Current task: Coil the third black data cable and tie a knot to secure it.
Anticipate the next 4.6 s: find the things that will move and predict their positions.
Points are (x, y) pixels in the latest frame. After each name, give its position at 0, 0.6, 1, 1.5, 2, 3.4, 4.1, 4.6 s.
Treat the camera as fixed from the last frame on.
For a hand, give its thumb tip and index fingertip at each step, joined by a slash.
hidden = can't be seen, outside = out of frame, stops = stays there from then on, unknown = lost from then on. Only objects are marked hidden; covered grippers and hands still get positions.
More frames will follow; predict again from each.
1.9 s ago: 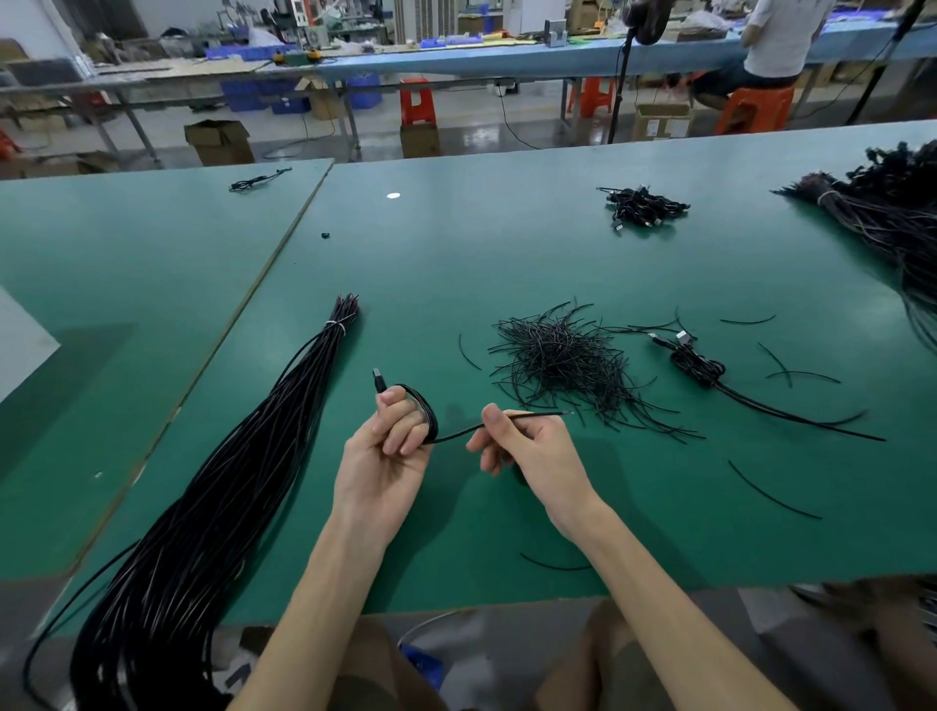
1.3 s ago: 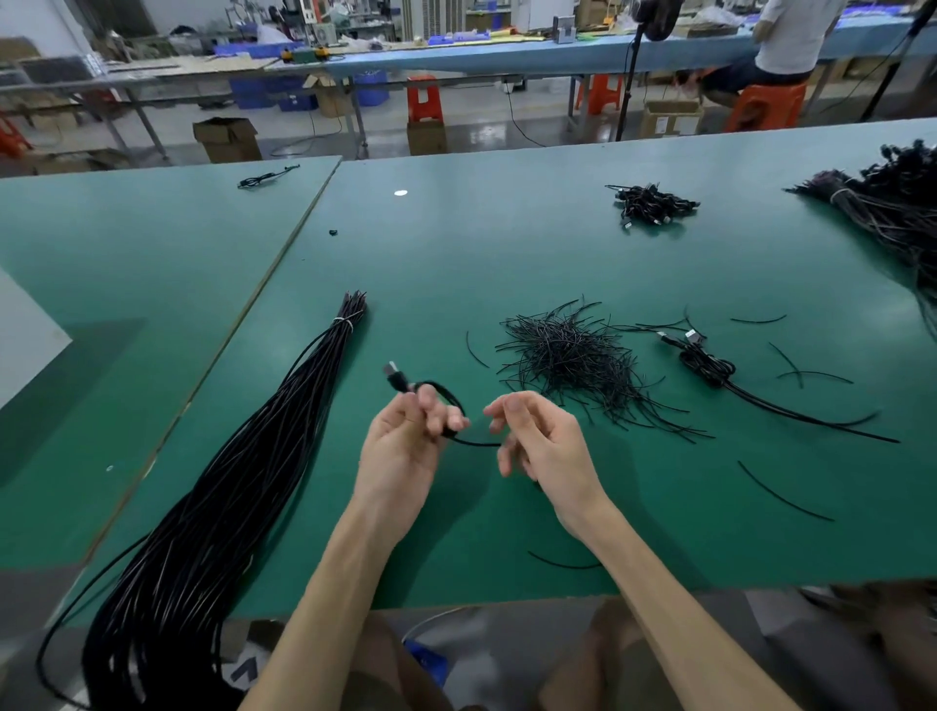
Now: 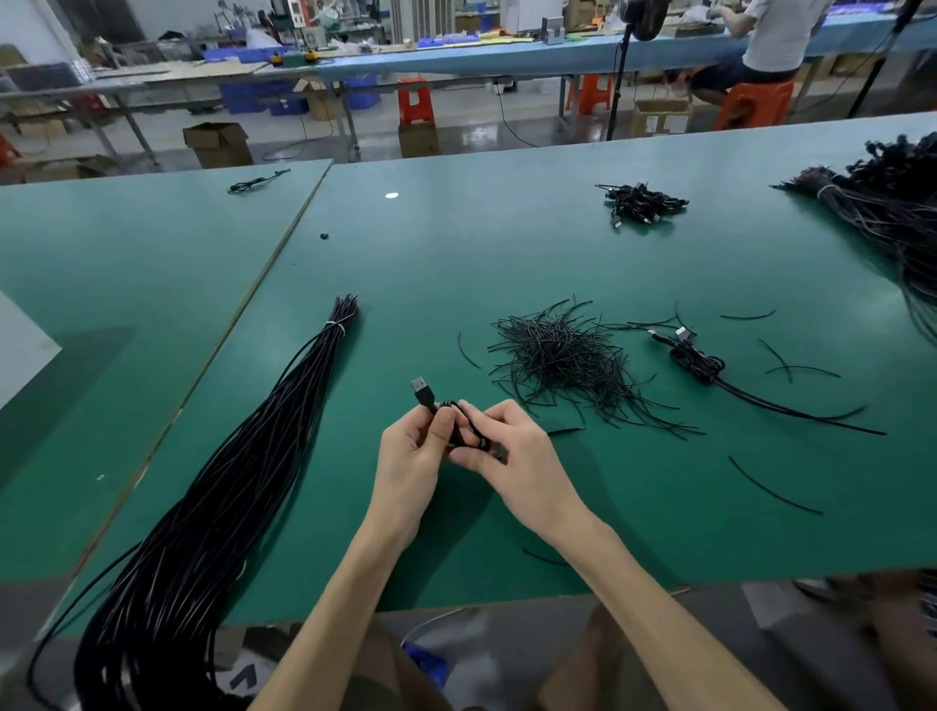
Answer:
black USB data cable: (455, 419) (467, 424) (467, 429) (467, 434) (461, 425) (468, 425) (468, 436) (486, 423)
left hand: (449, 410)/(464, 426) (464, 424)/(467, 424) (461, 423)/(464, 429) (463, 428)/(464, 424) (455, 418)/(461, 417) (465, 425)/(469, 409) (468, 430)/(475, 431) (482, 382)/(477, 380)
right hand: (452, 451)/(462, 396) (459, 447)/(464, 396) (453, 452)/(463, 398) (463, 444)/(458, 422) (465, 435)/(460, 427) (482, 433)/(470, 426) (481, 445)/(488, 451) (505, 427)/(511, 444)

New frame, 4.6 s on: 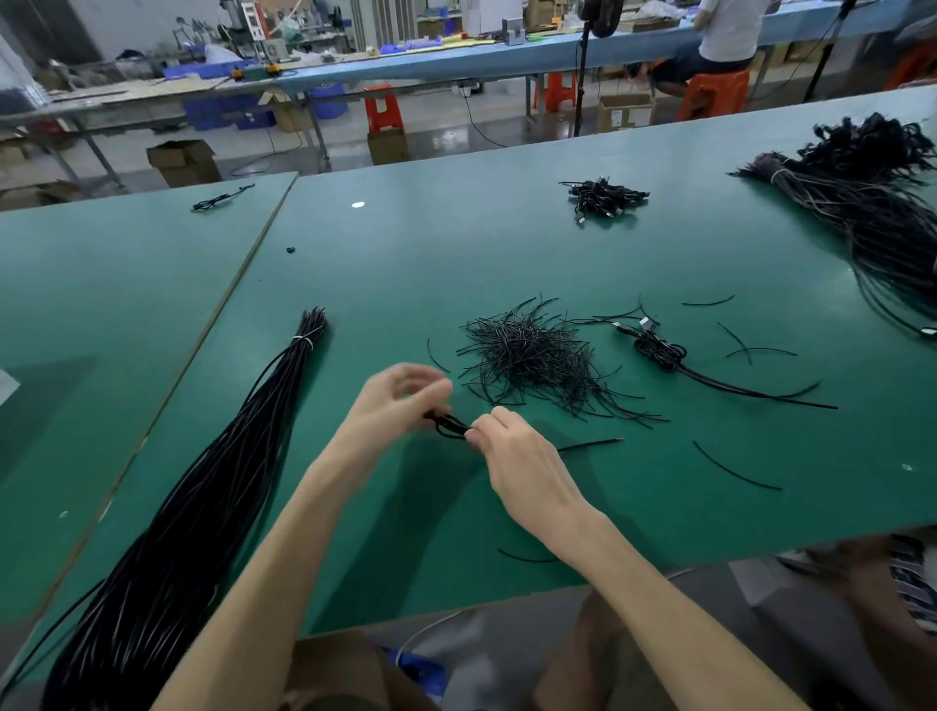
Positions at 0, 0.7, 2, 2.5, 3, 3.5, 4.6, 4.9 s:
black USB data cable: (455, 427) (461, 422) (471, 416) (471, 417) (483, 419) (477, 419) stops
black twist tie: hidden (483, 326) (477, 426) (477, 429) (489, 424) (485, 425) (474, 430) (465, 427)
left hand: (448, 386)/(444, 384) (475, 323)/(473, 328) (482, 422)/(482, 414) (482, 434)/(477, 426) (492, 440)/(497, 403) (486, 435)/(488, 414) (460, 440)/(477, 438) (456, 436)/(472, 428)
right hand: (474, 429)/(481, 445) (477, 425)/(479, 437) (489, 411)/(489, 441) (487, 403)/(506, 446) (496, 403)/(473, 427) (489, 405)/(461, 411) (479, 420)/(484, 437) (467, 436)/(472, 431)

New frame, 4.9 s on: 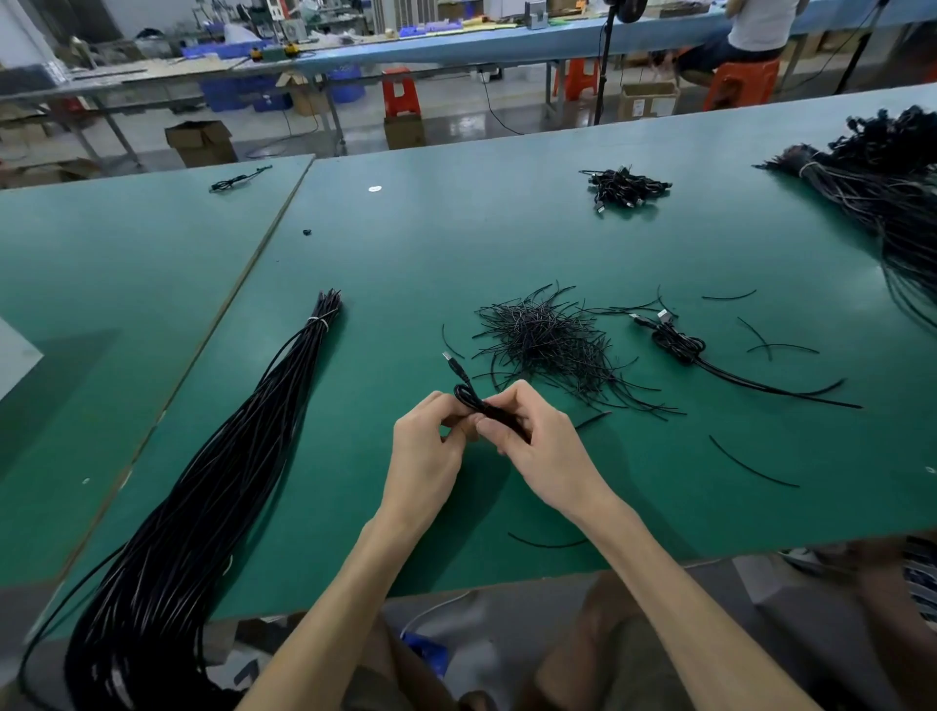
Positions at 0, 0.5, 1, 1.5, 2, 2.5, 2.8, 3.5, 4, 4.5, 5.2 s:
black USB data cable: (486, 409) (469, 408) (480, 397) (495, 390) (503, 395) (501, 422) (506, 407) (513, 428) (501, 409) (481, 391) (499, 409)
black twist tie: (479, 412) (480, 420) (488, 409) (497, 396) (499, 398) (493, 408) (497, 411) (507, 420) (495, 411) (471, 391) (491, 413)
left hand: (468, 422)/(486, 414) (472, 425)/(478, 423) (488, 414)/(492, 425) (490, 401)/(493, 415) (489, 393)/(487, 421) (479, 400)/(476, 415) (491, 401)/(483, 426) (498, 419)/(482, 444) (489, 407)/(484, 430) (460, 382)/(453, 409) (480, 407)/(469, 428)
right hand: (480, 421)/(486, 416) (492, 413)/(476, 410) (495, 404)/(481, 407) (508, 398)/(495, 384) (506, 410)/(498, 389) (498, 401)/(495, 428) (489, 422)/(500, 408) (514, 396)/(496, 407) (496, 422)/(499, 395) (517, 388)/(489, 398) (473, 443)/(478, 427)

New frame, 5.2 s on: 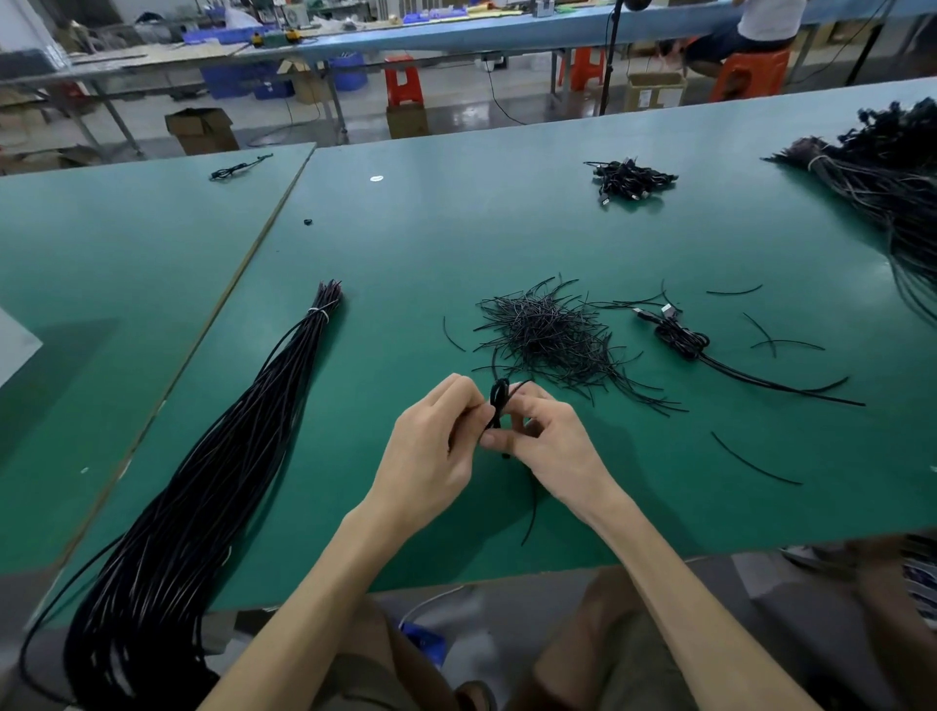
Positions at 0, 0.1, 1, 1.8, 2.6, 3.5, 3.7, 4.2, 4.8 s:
black USB data cable: (499, 403) (503, 406) (489, 442) (514, 422) (478, 407) (475, 395) (468, 387) (458, 375) (491, 389)
black twist tie: (492, 408) (495, 407) (483, 438) (490, 422) (475, 403) (467, 397) (458, 388) (454, 376) (485, 389)
left hand: (480, 401)/(469, 422) (480, 405)/(470, 427) (461, 443)/(457, 452) (459, 423)/(470, 419) (452, 403)/(454, 410) (448, 391)/(448, 408) (439, 395)/(439, 405) (443, 372)/(441, 392) (475, 386)/(478, 405)
right hand: (474, 438)/(478, 421) (477, 436)/(477, 417) (498, 406)/(483, 377) (501, 433)/(486, 401) (478, 437)/(494, 405) (496, 417)/(486, 406) (488, 431)/(488, 382) (500, 412)/(496, 405) (489, 416)/(492, 387)

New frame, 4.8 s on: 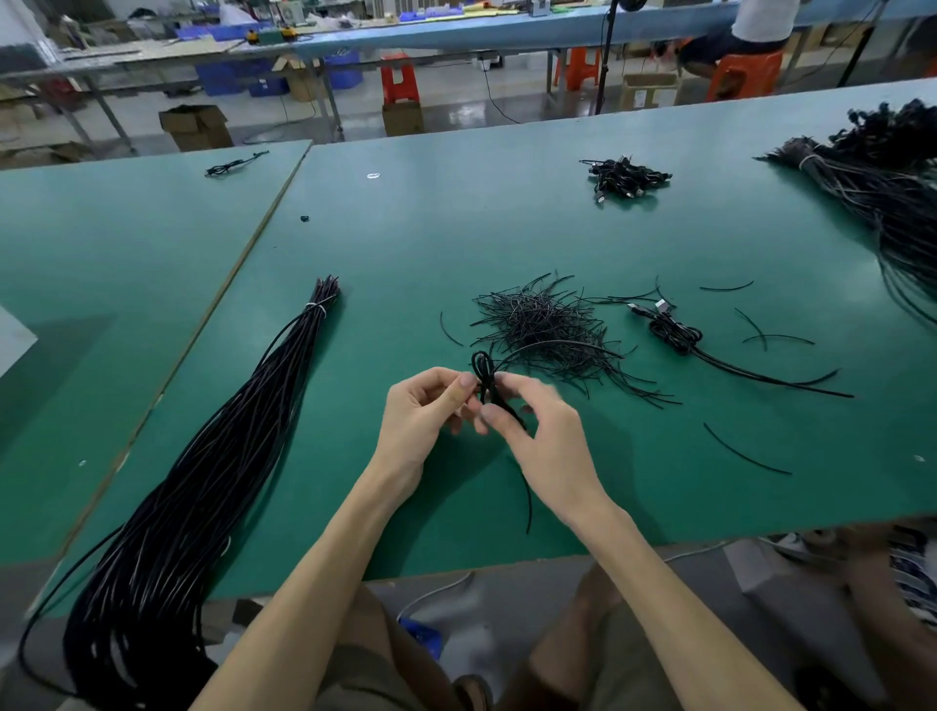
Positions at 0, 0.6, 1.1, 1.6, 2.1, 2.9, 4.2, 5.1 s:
black USB data cable: (488, 381) (487, 397) (494, 389) (498, 403) (486, 410) (481, 407) (479, 413) (490, 402)
black twist tie: (482, 381) (483, 395) (492, 389) (496, 400) (484, 404) (479, 399) (476, 407) (487, 399)
left hand: (472, 378)/(475, 397) (474, 396)/(485, 393) (487, 391)/(501, 384) (490, 401)/(488, 408) (486, 397)/(480, 413) (482, 394)/(479, 414) (483, 411)/(478, 410) (481, 388)/(491, 408)
right hand: (486, 407)/(489, 379) (502, 407)/(500, 406) (509, 393)/(499, 405) (501, 393)/(494, 421) (492, 396)/(480, 439) (482, 399)/(471, 443) (482, 402)/(479, 467) (505, 383)/(466, 447)

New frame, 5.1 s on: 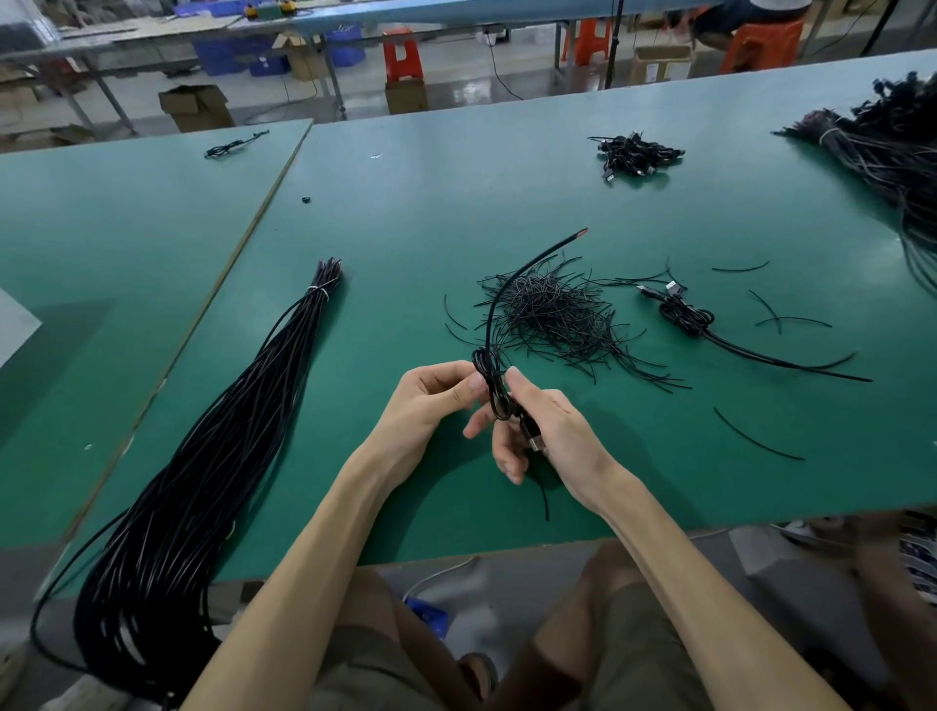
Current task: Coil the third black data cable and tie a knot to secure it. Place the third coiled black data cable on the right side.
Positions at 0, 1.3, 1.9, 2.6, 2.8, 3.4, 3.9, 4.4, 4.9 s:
black USB data cable: (495, 386) (493, 382) (499, 378) (507, 350) (572, 254) (667, 298) (673, 308) (683, 302) (683, 302)
left hand: (486, 372)/(495, 393) (500, 389)/(505, 375) (513, 386)/(505, 369) (509, 357)/(507, 346) (556, 266)/(546, 278) (665, 282)/(664, 299) (637, 311)/(650, 305) (526, 271)/(539, 272) (303, 359)/(293, 326)
right hand: (510, 367)/(470, 432) (516, 381)/(512, 384) (528, 370)/(521, 376) (561, 344)/(533, 366) (559, 349)/(525, 362) (523, 392)/(516, 394) (522, 380)/(517, 371) (519, 379)/(509, 377) (520, 385)/(508, 384)

